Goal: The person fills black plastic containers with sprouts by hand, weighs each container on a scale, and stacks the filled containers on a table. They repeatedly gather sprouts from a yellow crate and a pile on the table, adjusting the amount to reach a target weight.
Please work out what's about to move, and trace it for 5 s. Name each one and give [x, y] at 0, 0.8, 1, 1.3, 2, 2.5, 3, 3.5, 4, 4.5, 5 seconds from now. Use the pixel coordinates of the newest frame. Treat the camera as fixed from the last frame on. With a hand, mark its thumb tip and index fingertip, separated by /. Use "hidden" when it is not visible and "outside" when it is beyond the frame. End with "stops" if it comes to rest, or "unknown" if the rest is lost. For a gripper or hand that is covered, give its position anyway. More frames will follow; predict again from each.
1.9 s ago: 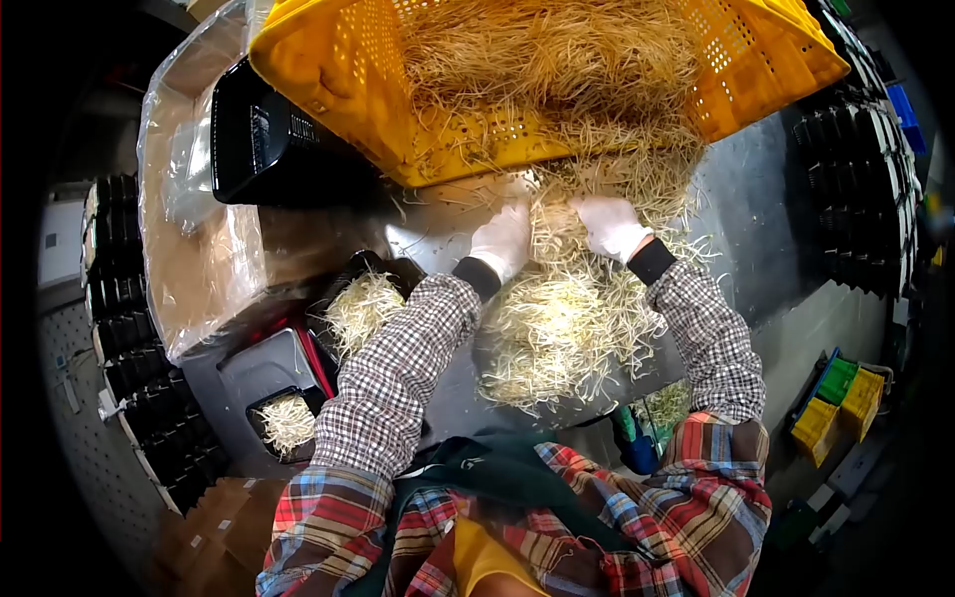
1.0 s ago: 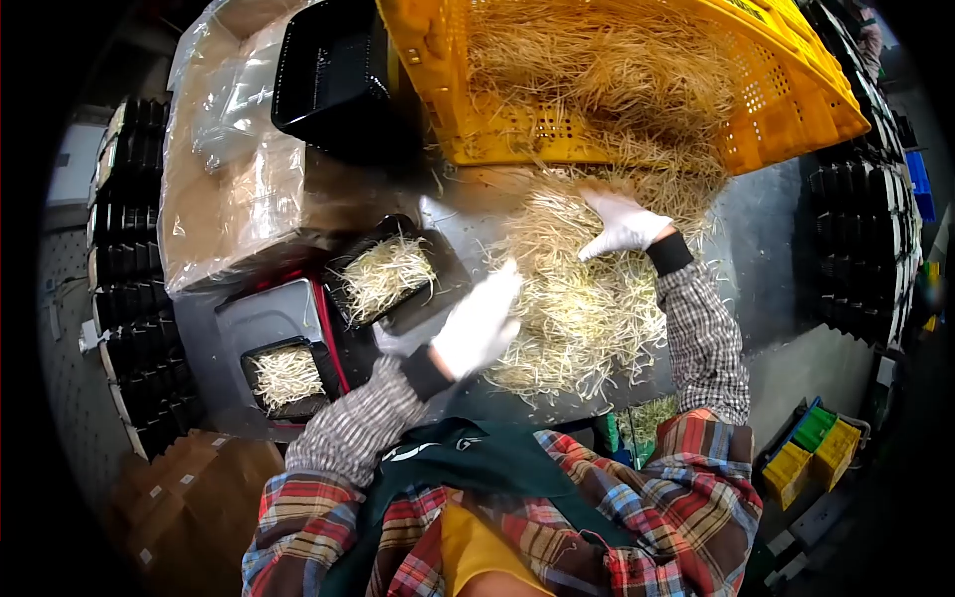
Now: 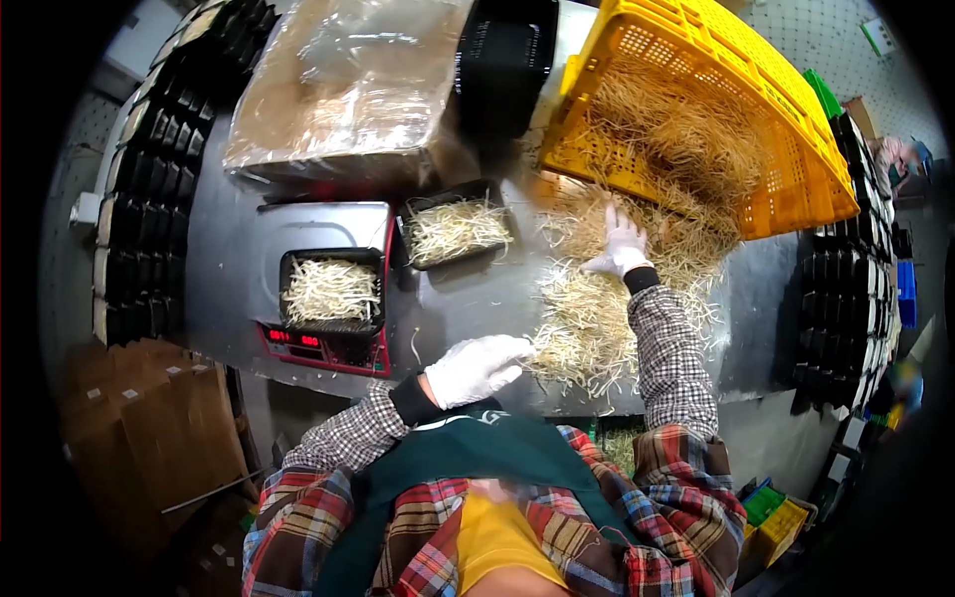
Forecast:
black plastic container of sprouts: [331, 291] [338, 288] [326, 289] [285, 301] [278, 308] [294, 300] [266, 318] [284, 305] [292, 303] [290, 302] [284, 305]
handful of sprouts: [615, 236] [381, 275] [313, 295] [283, 296] hidden hidden hidden hidden hidden hidden hidden
left hand: [514, 371]/[529, 351] [299, 275]/[300, 246] [293, 279]/[293, 252] [302, 315]/[256, 257] [246, 307]/[238, 262] [310, 311]/[299, 267] [237, 288]/[236, 238] [298, 319]/[285, 267] [306, 332]/[289, 272] [304, 329]/[292, 269] [288, 343]/[247, 271]
right hand: [589, 263]/[615, 198] [421, 316]/[383, 261] [338, 282]/[315, 259] [291, 294]/[263, 266] [306, 319]/[267, 250] [334, 284]/[340, 271] [295, 304]/[276, 284] [313, 302]/[286, 267] [335, 314]/[328, 259] [346, 289]/[349, 283] [291, 308]/[284, 266]

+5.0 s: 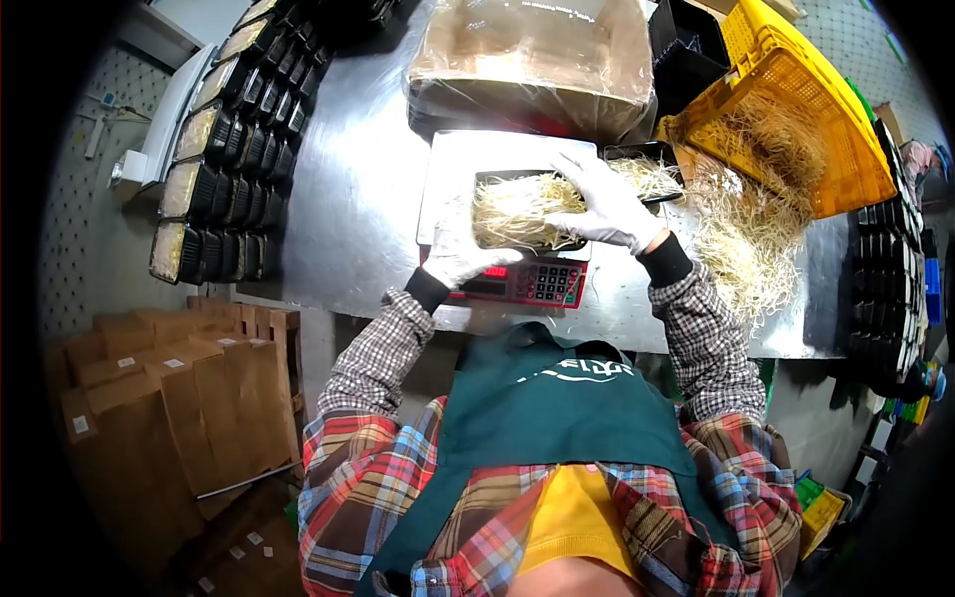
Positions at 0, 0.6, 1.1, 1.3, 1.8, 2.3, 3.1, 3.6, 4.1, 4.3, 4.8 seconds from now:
black plastic container of sprouts: [527, 212] [533, 216] [539, 214] [539, 219] [541, 207] stops
left hand: [520, 255]/[477, 173] [533, 224]/[532, 181] [536, 246]/[538, 177] [539, 222]/[541, 183] [522, 202]/[525, 169] [707, 256]/[722, 220] [725, 318]/[742, 296] [441, 229]/[443, 198] [541, 203]/[544, 167] [545, 201]/[547, 162] [550, 190]/[550, 174]
right hand: [553, 208]/[548, 167] [542, 229]/[540, 185] [569, 238]/[562, 174] [559, 217]/[561, 188] [726, 273]/[732, 260] [757, 276]/[760, 250] [805, 253]/[799, 248] [660, 147]/[631, 136] [663, 163]/[652, 146] [670, 161]/[667, 123] [568, 195]/[557, 163]

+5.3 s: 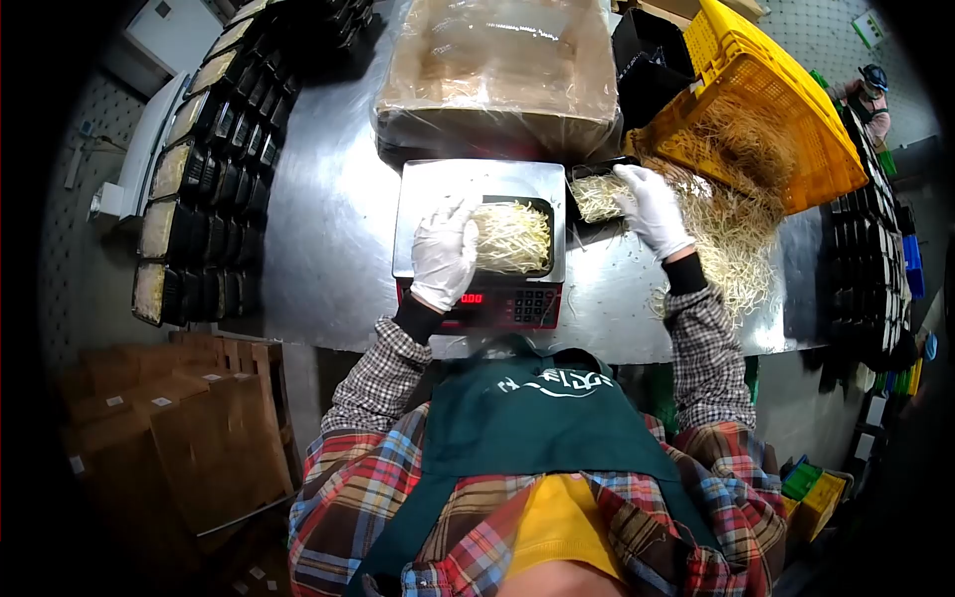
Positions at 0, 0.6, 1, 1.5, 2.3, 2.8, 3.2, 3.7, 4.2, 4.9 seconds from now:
black plastic container of sprouts: [500, 237] [506, 236] [495, 241] [495, 241] [499, 237] [502, 239] [503, 243] [490, 243] [347, 206] [329, 182]
black plastic container of sprouts: [603, 194] [603, 194] [603, 194] [603, 194] [603, 194] [603, 194] [603, 194] [603, 194] [603, 194] [625, 202]
clear plastic lid: hidden hidden hidden [502, 72] [499, 234] [503, 237] [504, 240] [490, 241] [346, 204] [328, 179]
left hand: [476, 228]/[479, 196] [475, 185]/[476, 164] [498, 92]/[491, 81] [484, 56]/[490, 53] [461, 209]/[464, 167] [494, 218]/[485, 190] [494, 219]/[485, 188] [442, 207]/[445, 211] [311, 237]/[314, 232] [374, 183]/[360, 171]
right hand: [609, 195]/[612, 171] [557, 211]/[555, 184] [638, 254]/[643, 237] [662, 215]/[656, 202] [558, 207]/[555, 197] [540, 201]/[542, 203] [537, 232]/[552, 224] [541, 229]/[547, 221] [476, 242]/[474, 208] [635, 219]/[649, 218]

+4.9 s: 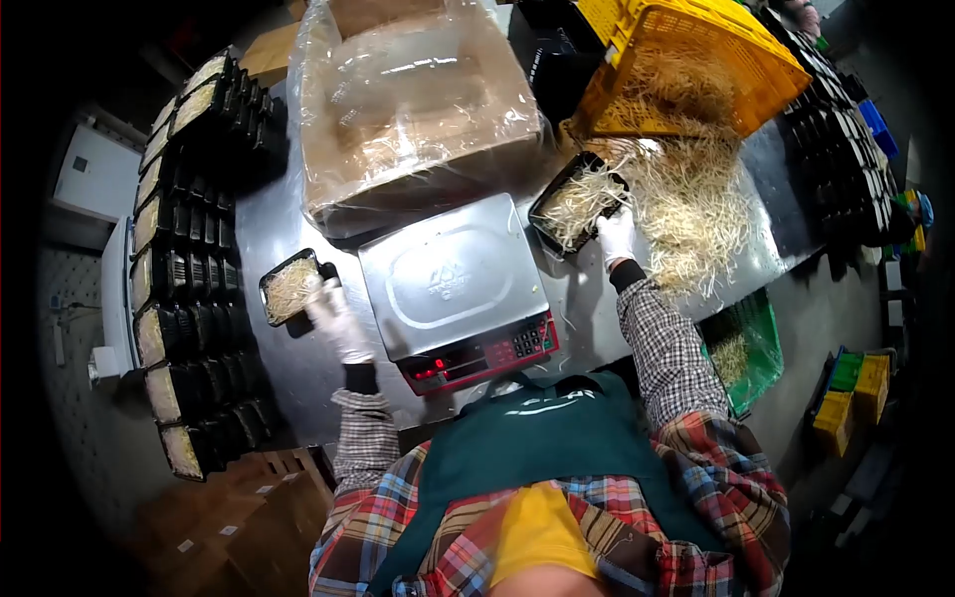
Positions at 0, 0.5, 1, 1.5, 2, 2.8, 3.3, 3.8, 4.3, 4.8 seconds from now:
black plastic container of sprouts: [579, 203] [570, 200] [576, 191] [505, 184] [463, 245] [463, 245] [463, 245] [463, 245] [463, 245] [474, 250]
handful of sprouts: hidden hidden hidden [678, 249] [682, 247] [667, 248] [677, 242] [632, 245] [632, 236] [663, 189]
left hand: [334, 288]/[317, 280] [578, 223]/[575, 222] [572, 217]/[573, 207] [527, 231]/[530, 220] [680, 252]/[687, 207] [656, 249]/[652, 235] [646, 262]/[650, 233] [635, 262]/[634, 263] [542, 279]/[531, 256] [423, 273]/[412, 245]
right hand: [595, 214]/[608, 207] [607, 228]/[603, 227] [689, 279]/[686, 252] [691, 243]/[697, 193] [700, 265]/[699, 214] [696, 252]/[694, 211] [718, 226]/[711, 212] [653, 261]/[650, 205] [655, 241]/[648, 209] [690, 211]/[666, 174]

